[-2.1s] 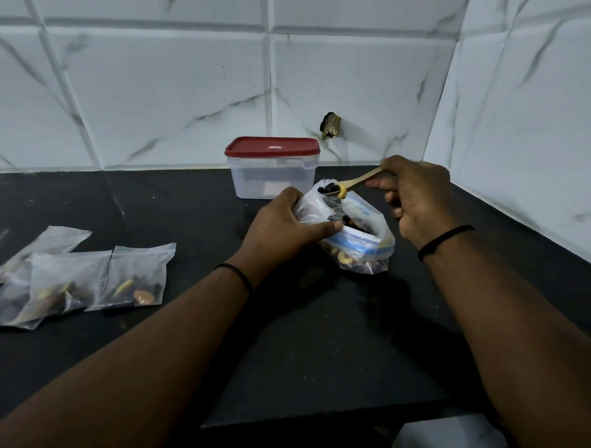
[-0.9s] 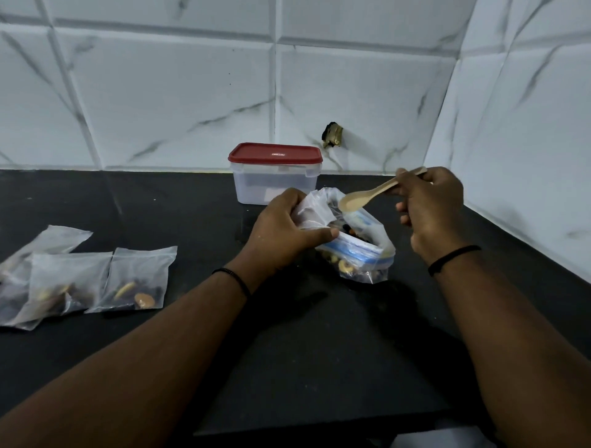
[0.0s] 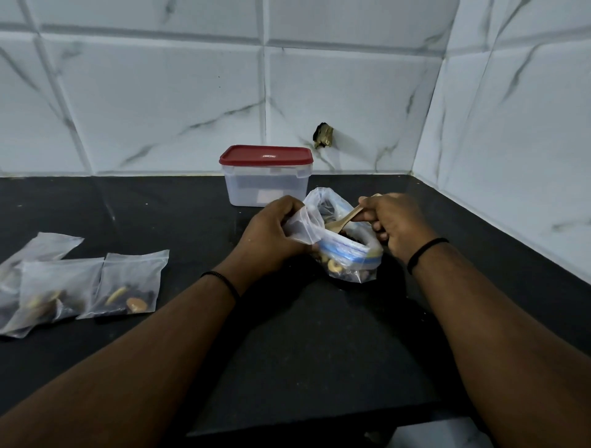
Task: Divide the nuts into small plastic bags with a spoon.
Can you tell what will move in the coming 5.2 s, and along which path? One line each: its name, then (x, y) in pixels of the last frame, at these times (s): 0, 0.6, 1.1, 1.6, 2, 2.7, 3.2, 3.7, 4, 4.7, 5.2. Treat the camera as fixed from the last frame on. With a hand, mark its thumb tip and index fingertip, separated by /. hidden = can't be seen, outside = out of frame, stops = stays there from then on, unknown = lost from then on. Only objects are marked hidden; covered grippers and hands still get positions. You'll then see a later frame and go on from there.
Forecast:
wooden spoon: (351, 215) (336, 183) (367, 195) (353, 210) (364, 215) (333, 185) (346, 197) (346, 197) (364, 201) (349, 210) (322, 233)
small clear plastic bag: (304, 226) (297, 218) (314, 226) (321, 237) (315, 229) (304, 224) (304, 224) (302, 224) (303, 220) (299, 219) (279, 214)
almond: hidden hidden hidden hidden hidden (316, 214) (297, 281) stops
left hand: (320, 245)/(309, 213) (320, 236)/(300, 217) (334, 249)/(316, 212) (334, 259)/(326, 221) (335, 253)/(320, 219) (324, 241)/(305, 222) (325, 241)/(305, 221) (326, 239)/(306, 219) (323, 235)/(302, 219) (318, 237)/(299, 218) (301, 226)/(280, 209)
right hand: (361, 203)/(361, 206) (349, 164)/(356, 169) (379, 164)/(386, 168) (351, 186)/(357, 193) (376, 194)/(378, 200) (342, 161)/(349, 167) (361, 172)/(368, 183) (362, 169)/(370, 181) (380, 179)/(380, 190) (369, 187)/(378, 187) (328, 194)/(336, 190)

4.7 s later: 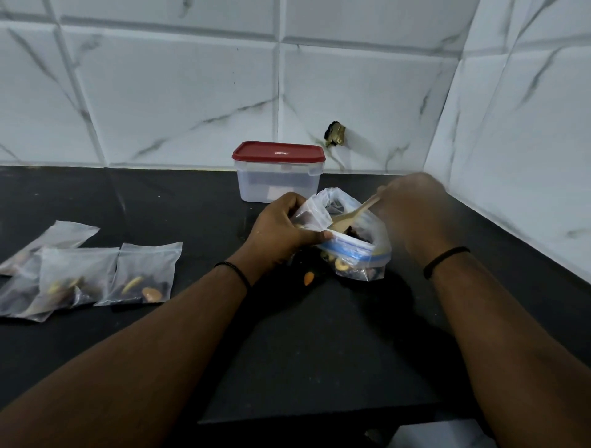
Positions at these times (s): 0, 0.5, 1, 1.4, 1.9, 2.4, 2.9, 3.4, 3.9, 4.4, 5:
wooden spoon: (361, 210) (335, 231) (337, 235) (331, 239) (347, 219) (336, 192) (362, 203) (353, 215) (363, 218) (356, 221) (351, 186)
small clear plastic bag: (311, 216) (292, 211) (301, 245) (302, 243) (290, 222) (295, 223) (311, 230) (309, 227) (306, 222) stops
almond: (308, 278) (308, 278) (315, 261) (320, 248) (326, 232) hidden hidden hidden hidden hidden hidden
left hand: (331, 234)/(311, 215) (313, 224)/(293, 206) (306, 281)/(313, 238) (316, 270)/(311, 236) (316, 249)/(305, 215) (320, 239)/(311, 217) (329, 252)/(316, 210) (326, 247)/(314, 217) (324, 243)/(312, 216) stops
right hand: (383, 187)/(392, 187) (342, 193)/(351, 188) (346, 197)/(354, 195) (343, 204)/(349, 204) (373, 193)/(377, 195) (358, 164)/(370, 163) (382, 183)/(391, 186) (364, 195)/(369, 194) (387, 205)/(384, 204) (372, 204)/(371, 207) (387, 160)/(390, 160)

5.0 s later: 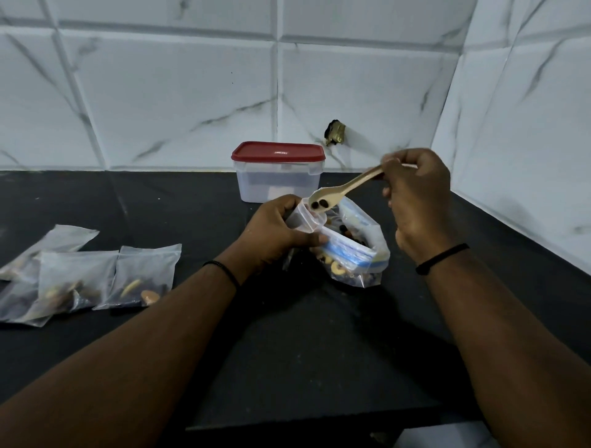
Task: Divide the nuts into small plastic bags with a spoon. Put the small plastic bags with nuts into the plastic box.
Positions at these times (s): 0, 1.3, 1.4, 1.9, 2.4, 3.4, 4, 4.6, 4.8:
wooden spoon: (351, 185) hidden hidden hidden (360, 237) hidden (353, 227) (431, 249) (417, 246)
small clear plastic bag: (305, 220) (299, 196) (304, 197) (298, 212) (184, 262) (110, 305) stops
left hand: (323, 240)/(315, 215) (332, 213)/(291, 187) (337, 220)/(294, 185) (292, 191)/(296, 196) (181, 213)/(186, 224) (262, 222)/(251, 227) (342, 234)/(329, 216) (320, 212)/(312, 240) (305, 215)/(300, 230)
right hand: (388, 157)/(391, 157) (306, 192)/(315, 199) (316, 192)/(319, 198) (314, 196)/(318, 196) (222, 224)/(224, 231) (340, 208)/(334, 215) (367, 217)/(366, 218) (440, 247)/(450, 263) (417, 216)/(420, 237)

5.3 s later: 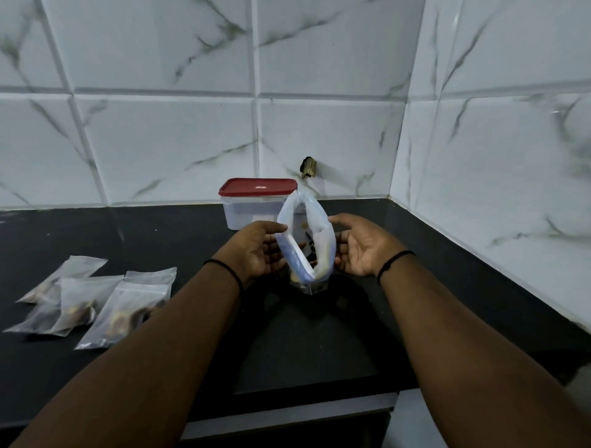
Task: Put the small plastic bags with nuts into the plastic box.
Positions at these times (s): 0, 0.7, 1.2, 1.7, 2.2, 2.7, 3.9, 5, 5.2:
large blue-zip bag of nuts: (307, 244) (296, 246) (293, 235) (287, 237) (284, 236) (286, 231) (285, 232) (284, 237) (284, 238)
left hand: (289, 232)/(289, 241) (267, 243)/(269, 239) (257, 228)/(244, 224) (282, 236)/(282, 239) (265, 236)/(273, 232) (259, 224)/(271, 225) (249, 210)/(253, 223) (229, 224)/(234, 217) (243, 222)/(239, 220)
right hand: (323, 224)/(317, 242) (331, 247)/(334, 246) (326, 227)/(338, 238) (303, 232)/(308, 247) (338, 200)/(326, 228) (327, 202)/(322, 216) (329, 209)/(329, 216) (340, 219)/(338, 213) (323, 223)/(338, 215)

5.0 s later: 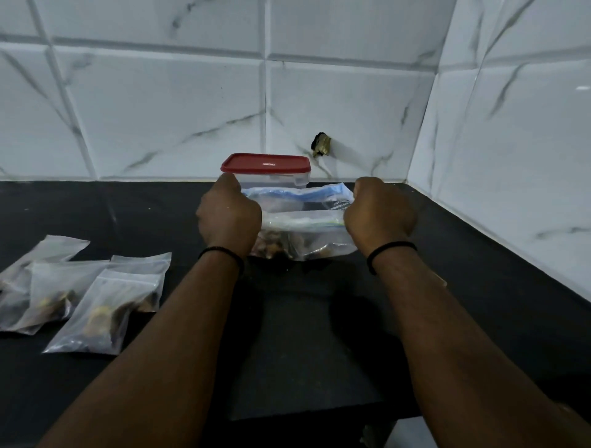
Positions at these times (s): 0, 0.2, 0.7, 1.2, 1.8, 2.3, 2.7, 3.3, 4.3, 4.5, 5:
large blue-zip bag of nuts: (301, 223) (302, 223) (310, 237) (308, 242) (313, 230) (311, 220) (308, 222) (311, 222) (297, 214) (302, 211) (303, 213)
left hand: (233, 204)/(238, 197) (248, 202)/(244, 200) (265, 189)/(269, 195) (284, 221)/(272, 211) (266, 179)/(254, 196) (276, 193)/(273, 186) (263, 206)/(255, 190) (256, 198)/(252, 205) (251, 182)/(248, 195) (248, 176)/(251, 206) (245, 180)/(254, 203)
right hand: (362, 203)/(360, 197) (341, 207)/(359, 198) (330, 204)/(325, 219) (339, 218)/(340, 210) (332, 195)/(332, 207) (341, 208)/(335, 200) (346, 200)/(354, 201) (351, 188)/(370, 209) (331, 216)/(338, 208) (337, 205)/(340, 199) (339, 196)/(343, 196)

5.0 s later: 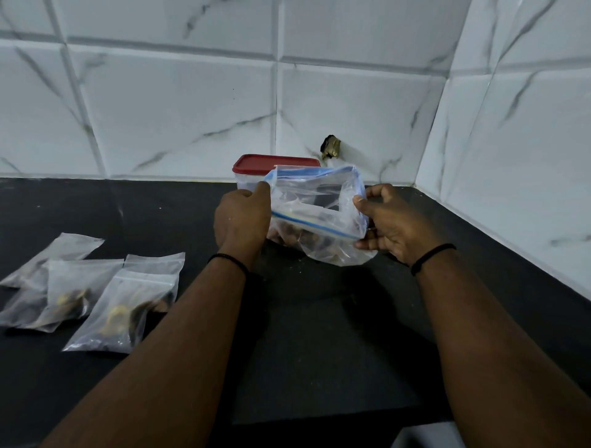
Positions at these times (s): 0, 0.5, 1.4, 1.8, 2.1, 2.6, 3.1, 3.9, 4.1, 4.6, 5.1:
large blue-zip bag of nuts: (317, 215) (319, 212) (330, 220) (330, 218) (331, 221) (325, 231) (318, 230) (318, 224) (323, 220) (319, 213) (329, 229)
left hand: (260, 181)/(268, 204) (267, 179)/(273, 196) (244, 190)/(245, 184) (264, 180)/(261, 187) (287, 189)/(294, 202) (298, 207)/(306, 198) (258, 198)/(256, 194) (260, 210)/(258, 209) (277, 198)/(277, 196) (239, 139)/(247, 140) (244, 142)/(252, 147)
right hand: (353, 199)/(356, 199) (363, 194)/(359, 193) (407, 204)/(401, 196) (382, 213)/(394, 206) (374, 193)/(369, 197) (369, 207)/(360, 198) (386, 212)/(385, 207) (372, 203)/(384, 195) (377, 201)/(380, 199) (407, 185)/(409, 192) (409, 188)/(416, 183)

